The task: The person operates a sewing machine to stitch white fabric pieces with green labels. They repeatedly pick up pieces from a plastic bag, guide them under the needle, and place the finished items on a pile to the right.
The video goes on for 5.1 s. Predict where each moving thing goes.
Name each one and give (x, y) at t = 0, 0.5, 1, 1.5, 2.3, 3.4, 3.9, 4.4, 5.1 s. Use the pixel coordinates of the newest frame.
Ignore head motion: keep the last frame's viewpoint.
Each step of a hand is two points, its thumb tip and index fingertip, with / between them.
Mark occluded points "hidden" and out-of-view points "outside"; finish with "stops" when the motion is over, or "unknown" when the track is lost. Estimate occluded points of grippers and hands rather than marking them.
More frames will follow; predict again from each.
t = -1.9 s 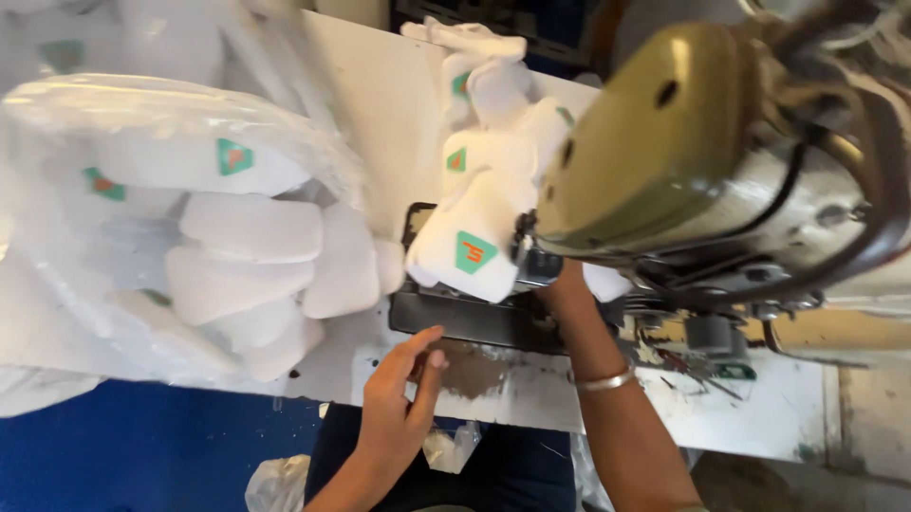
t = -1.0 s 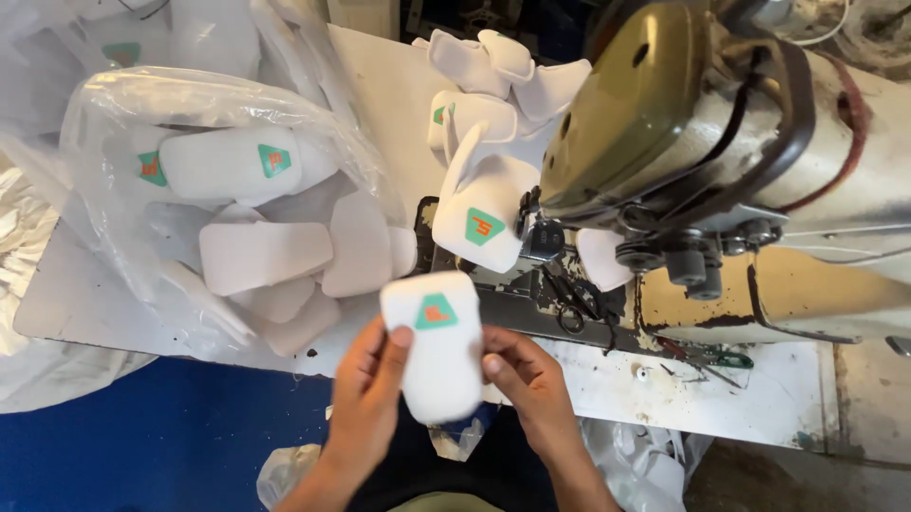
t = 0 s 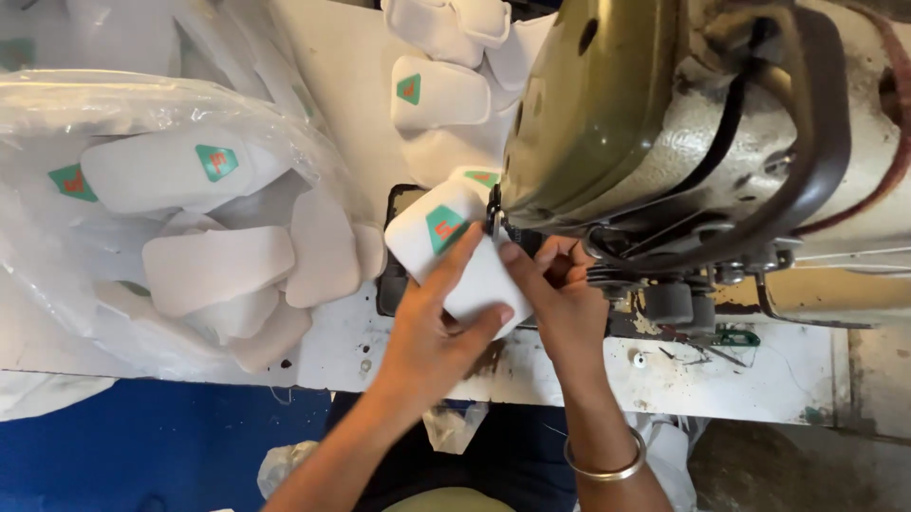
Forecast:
white padded piece with green label: (455, 259) (447, 240) (459, 199) (414, 237) (452, 249) (468, 211) stops
white padded piece with green label: (218, 269) (218, 269) (218, 269) (218, 269) (218, 269) (242, 278) (445, 415) (480, 356) (455, 260)
left hand: (500, 309)/(468, 229) (478, 304)/(472, 211) (460, 260)/(489, 175) (450, 287)/(432, 236) (480, 300)/(464, 258) (193, 331)/(209, 287) (420, 466)/(402, 410) (519, 434)/(508, 351) (477, 327)/(479, 231)
right hand: (513, 259)/(539, 258) (809, 316)/(840, 334) (491, 264)/(515, 283) (488, 263)/(521, 279) (514, 286)/(547, 289) (479, 394)/(501, 368) (484, 428)/(484, 379) (531, 354)/(526, 328) (842, 349)/outside

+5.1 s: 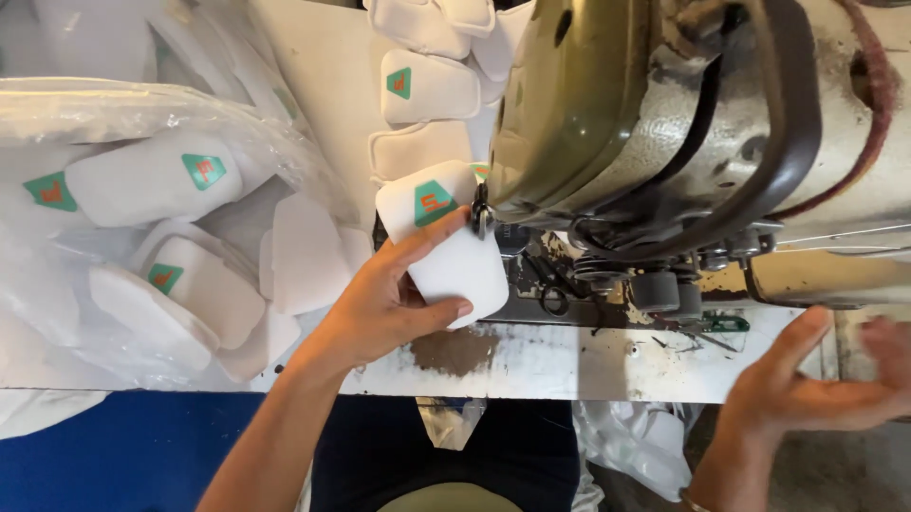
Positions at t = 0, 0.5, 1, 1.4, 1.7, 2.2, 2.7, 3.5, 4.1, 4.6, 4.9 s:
white padded piece with green label: (443, 245) (440, 230) (402, 203) (403, 248) (425, 264) (418, 207) (408, 203) stops
white padded piece with green label: (305, 253) (305, 253) (305, 253) (305, 253) (305, 253) (305, 253) (298, 252) (446, 381) (444, 279) (435, 243) (435, 245)
left hand: (466, 310)/(465, 214) (445, 284)/(466, 189) (453, 260)/(438, 176) (409, 279)/(391, 246) (464, 322)/(452, 283) (454, 251)/(446, 209) (347, 303)/(299, 257) (450, 435)/(454, 385) (493, 341)/(460, 263) (459, 312)/(461, 217) (452, 319)/(457, 224)
right hand: (828, 320)/(904, 343) (501, 279)/(514, 282) (492, 253)/(517, 275) (494, 252)/(519, 274) (489, 262)/(520, 278) (856, 297)/(894, 314) (874, 326)/(859, 359) (491, 388)/(477, 366) (495, 279)/(515, 266) (828, 302)/(891, 324) (813, 321)/(851, 332)

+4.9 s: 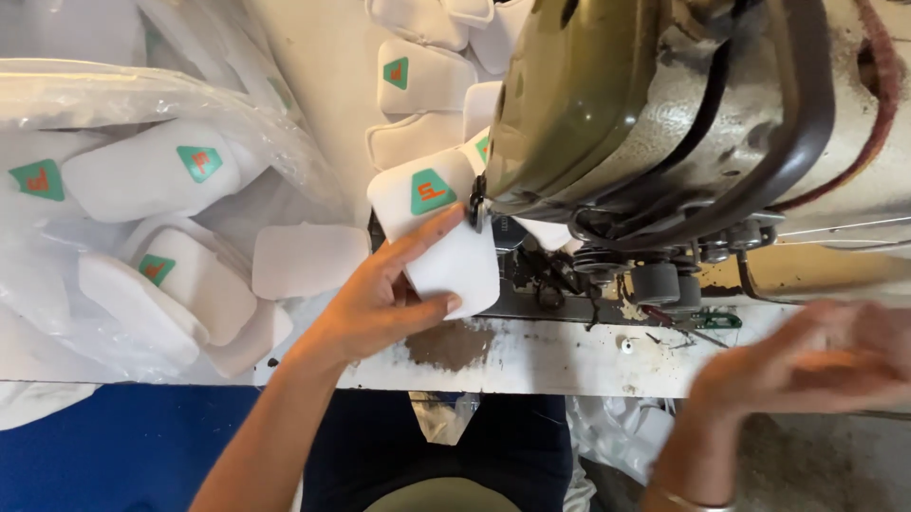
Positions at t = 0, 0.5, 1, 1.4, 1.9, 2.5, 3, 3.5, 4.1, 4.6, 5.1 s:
white padded piece with green label: (436, 236) (439, 201) (402, 220) (422, 279) (432, 247) (434, 219) stops
white padded piece with green label: (309, 260) (309, 260) (309, 260) (309, 260) (309, 260) (309, 260) (311, 300) (429, 405) (440, 410) (457, 342) (446, 252)
left hand: (453, 307)/(458, 213) (437, 250)/(470, 173) (397, 253)/(377, 220) (447, 334)/(437, 303) (469, 303)/(453, 255) (436, 274)/(426, 230) (297, 311)/(270, 265) (350, 406)/(343, 355) (456, 447)/(464, 402) (507, 420)/(494, 344) (490, 318)/(464, 229)
right hand: (811, 315)/(848, 324) (485, 251)/(515, 275) (483, 255)/(518, 276) (496, 259)/(522, 280) (516, 287)/(541, 283) (786, 318)/(835, 340) (498, 348)/(519, 322) (465, 404)/(465, 351) (486, 438)/(481, 416) (515, 334)/(506, 315) (623, 270)/(658, 253)

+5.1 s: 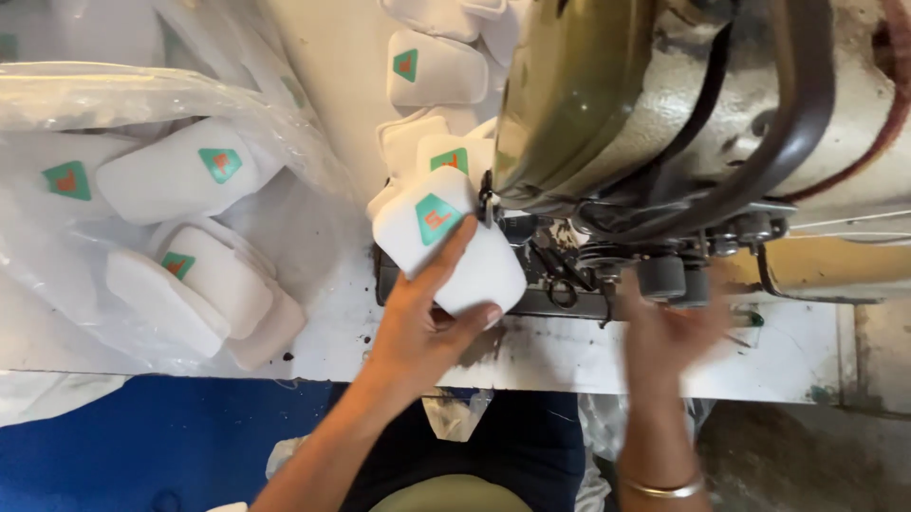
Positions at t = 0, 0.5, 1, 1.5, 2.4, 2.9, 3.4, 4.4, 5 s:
white padded piece with green label: (450, 245) (439, 243) (449, 196) (414, 217) (433, 206) (449, 183) stops
white padded piece with green label: (165, 302) (165, 302) (165, 302) (165, 302) (165, 302) (165, 302) (198, 305) (444, 276) (440, 243)
left hand: (495, 311)/(468, 221) (477, 314)/(463, 220) (440, 252)/(471, 173) (397, 240)/(376, 208) (452, 243)/(445, 203) (283, 294)/(218, 265) (183, 368)/(154, 336) (495, 351)/(467, 268) (468, 319)/(462, 221)
right hand: (630, 262)/(666, 244) (836, 290)/(888, 315) (481, 252)/(512, 275) (491, 251)/(525, 275) (855, 294)/(903, 312) unknown

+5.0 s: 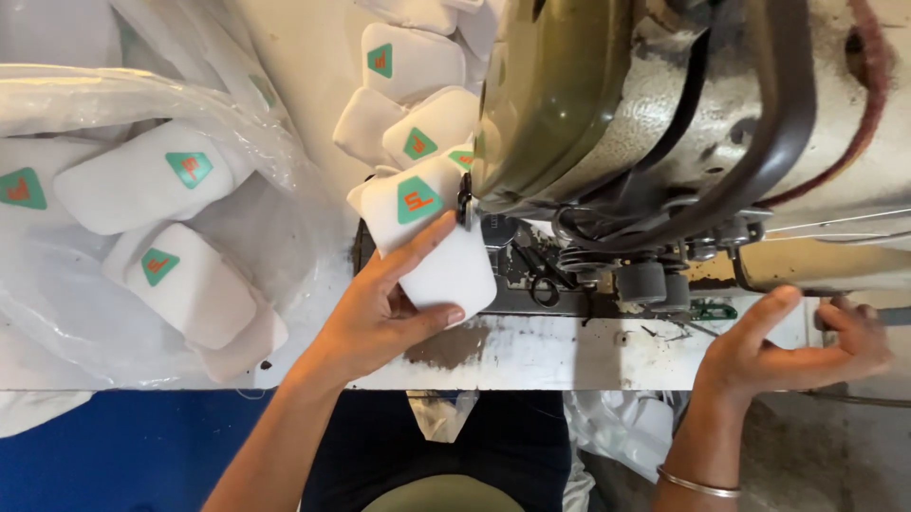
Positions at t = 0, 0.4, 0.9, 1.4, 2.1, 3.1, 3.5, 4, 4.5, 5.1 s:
white padded piece with green label: (430, 242) (433, 231) (388, 207) (398, 262) (401, 230) (409, 160) stops
white padded piece with green label: (142, 176) (142, 176) (142, 176) (142, 176) (142, 176) (133, 232) (412, 402) (451, 355) (424, 250) (418, 244)
left hand: (459, 316)/(451, 219) (438, 294)/(454, 205) (445, 284)/(443, 209) (405, 302)/(384, 265) (442, 280)/(426, 228) (194, 260)/(187, 231) (379, 395)/(362, 337) (483, 431)/(472, 357) (460, 320)/(447, 227) (427, 313)/(440, 221)
right hand: (799, 293)/(843, 310) (509, 265)/(512, 280) (481, 258)/(505, 283) (481, 262)/(509, 283) (681, 288)/(722, 293) (544, 335)/(567, 321) (454, 410)/(444, 388) (499, 358)/(490, 336) (639, 274)/(707, 279) (615, 292)/(630, 286)

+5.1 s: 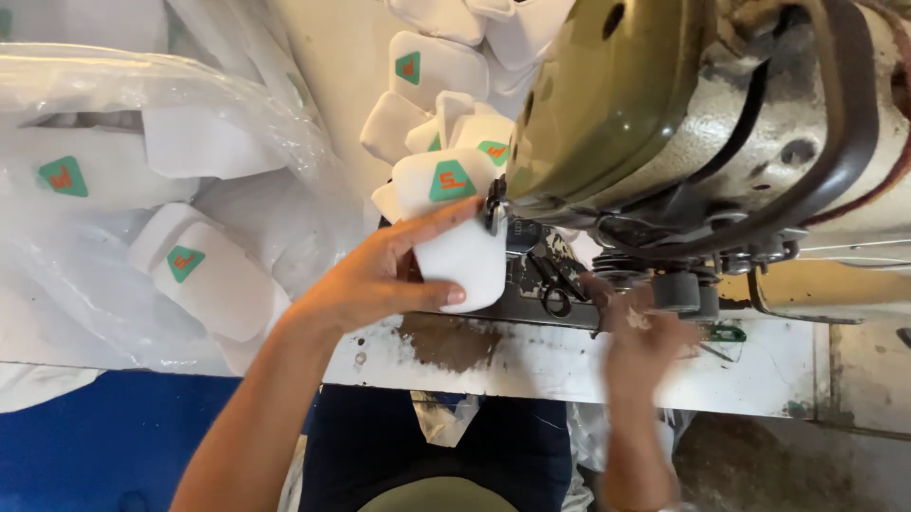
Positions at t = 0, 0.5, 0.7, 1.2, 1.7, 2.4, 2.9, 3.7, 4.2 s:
white padded piece with green label: (451, 230) (449, 190) (424, 234) (441, 230) (429, 235) (448, 241) (461, 191) (452, 206) (452, 206)
white padded piece with green label: (215, 279) (215, 279) (215, 279) (215, 279) (215, 279) (215, 279) (215, 279) (294, 320) (465, 363)
left hand: (459, 297)/(475, 209) (456, 242)/(472, 167) (459, 270)/(432, 212) (422, 255)/(392, 208) (413, 276)/(402, 241) (473, 300)/(460, 262) (466, 250)/(466, 213) (283, 331)/(247, 278) (496, 423)/(496, 371)
right hand: (638, 288)/(654, 282) (497, 249)/(528, 278) (498, 256)/(526, 280) (540, 247)/(548, 268) (554, 215)/(552, 227) (515, 284)/(542, 291) (797, 325)/(834, 338) (453, 388)/(464, 352) (511, 367)/(505, 343)

